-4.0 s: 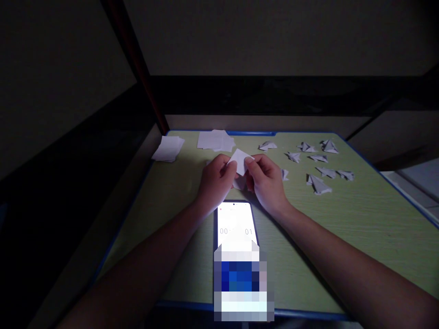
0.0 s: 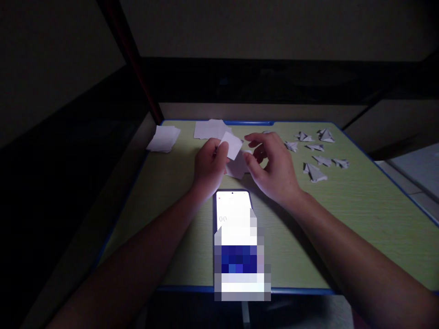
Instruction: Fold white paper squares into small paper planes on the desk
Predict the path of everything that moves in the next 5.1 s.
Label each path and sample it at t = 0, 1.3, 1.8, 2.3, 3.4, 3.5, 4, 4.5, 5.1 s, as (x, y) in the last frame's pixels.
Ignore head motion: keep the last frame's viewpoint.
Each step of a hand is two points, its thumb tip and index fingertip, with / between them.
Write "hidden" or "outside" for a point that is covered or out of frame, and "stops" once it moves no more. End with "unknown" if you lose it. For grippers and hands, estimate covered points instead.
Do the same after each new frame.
white paper square with folds: (231, 145) (243, 160) (240, 157) (238, 153) (240, 153) stops
left hand: (226, 143)/(225, 155) (242, 156)/(238, 169) (236, 153)/(234, 165) (235, 151)/(233, 161) (234, 152)/(234, 162) (234, 153)/(234, 161) stops
right hand: (247, 155)/(243, 142) (242, 148)/(250, 164) (242, 152)/(242, 159) (243, 145)/(247, 162) (245, 143)/(247, 157) (243, 144)/(245, 157) (247, 144)/(250, 155) stops

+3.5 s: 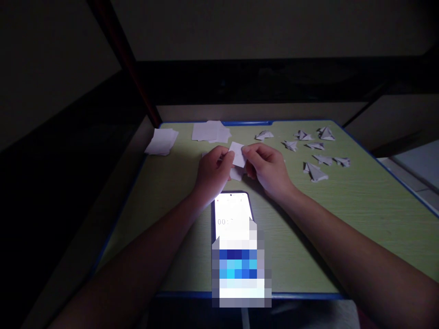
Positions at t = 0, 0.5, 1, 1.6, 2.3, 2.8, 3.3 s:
white paper square with folds: (237, 154) (239, 153) (239, 156) (239, 156) (246, 149) (254, 143) (251, 145)
left hand: (232, 154)/(231, 163) (230, 153)/(231, 160) (231, 156)/(231, 163) (233, 153)/(231, 160) (235, 152)/(228, 166) (258, 221)/(223, 191) (258, 215)/(224, 188)
right hand: (240, 145)/(243, 158) (244, 145)/(247, 157) (243, 147)/(246, 157) (244, 146)/(246, 158) (255, 139)/(254, 151) (267, 135)/(260, 142) (263, 137)/(257, 144)

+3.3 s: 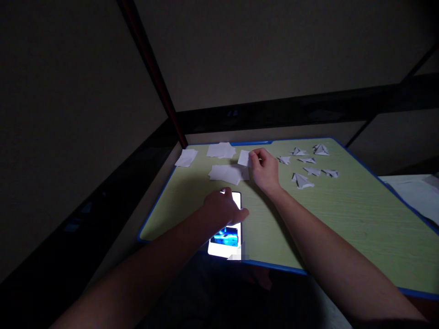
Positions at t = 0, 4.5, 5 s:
white paper square with folds: (244, 159) (241, 160) (234, 166)
right hand: (252, 154)/(250, 158) (246, 154)/(247, 163) (237, 158)/(240, 167)

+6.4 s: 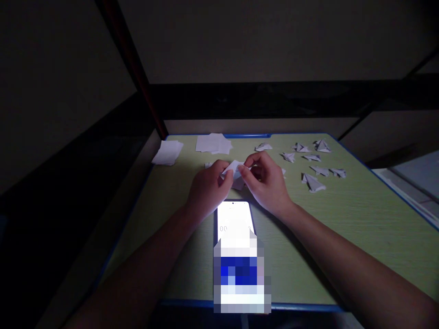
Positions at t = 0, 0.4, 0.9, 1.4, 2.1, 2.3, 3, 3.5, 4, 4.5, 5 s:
left hand: (230, 172)/(230, 174) (233, 174)/(234, 177) (236, 177)/(237, 178) (236, 176)/(237, 177) (238, 175)/(238, 178) (237, 175)/(236, 176) (231, 168)/(231, 169) (231, 167)/(229, 172) (224, 163)/(221, 173) (231, 166)/(226, 173) (233, 168)/(229, 172)
right hand: (238, 169)/(245, 170) (237, 168)/(240, 175) (243, 163)/(249, 182) (242, 164)/(246, 179) (241, 165)/(242, 173) (241, 165)/(243, 173) (239, 162)/(239, 170) (241, 159)/(241, 170) (240, 168)/(238, 156) (236, 168)/(237, 156) (235, 167)/(237, 164)

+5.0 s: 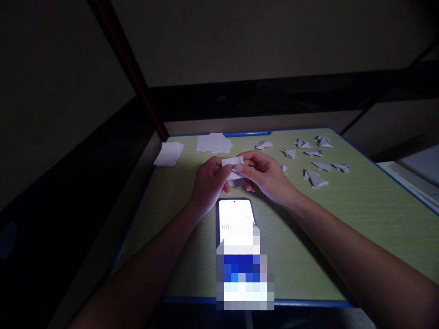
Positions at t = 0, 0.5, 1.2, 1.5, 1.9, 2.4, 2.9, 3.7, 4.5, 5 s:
right hand: (235, 167)/(237, 163) (236, 161)/(234, 168) (234, 172)/(229, 168) (235, 176)/(230, 167) (242, 172)/(231, 168) (238, 173)/(232, 169) (237, 173)/(234, 170) (235, 170)/(234, 169) (235, 168)/(235, 168) (233, 168)/(240, 169)

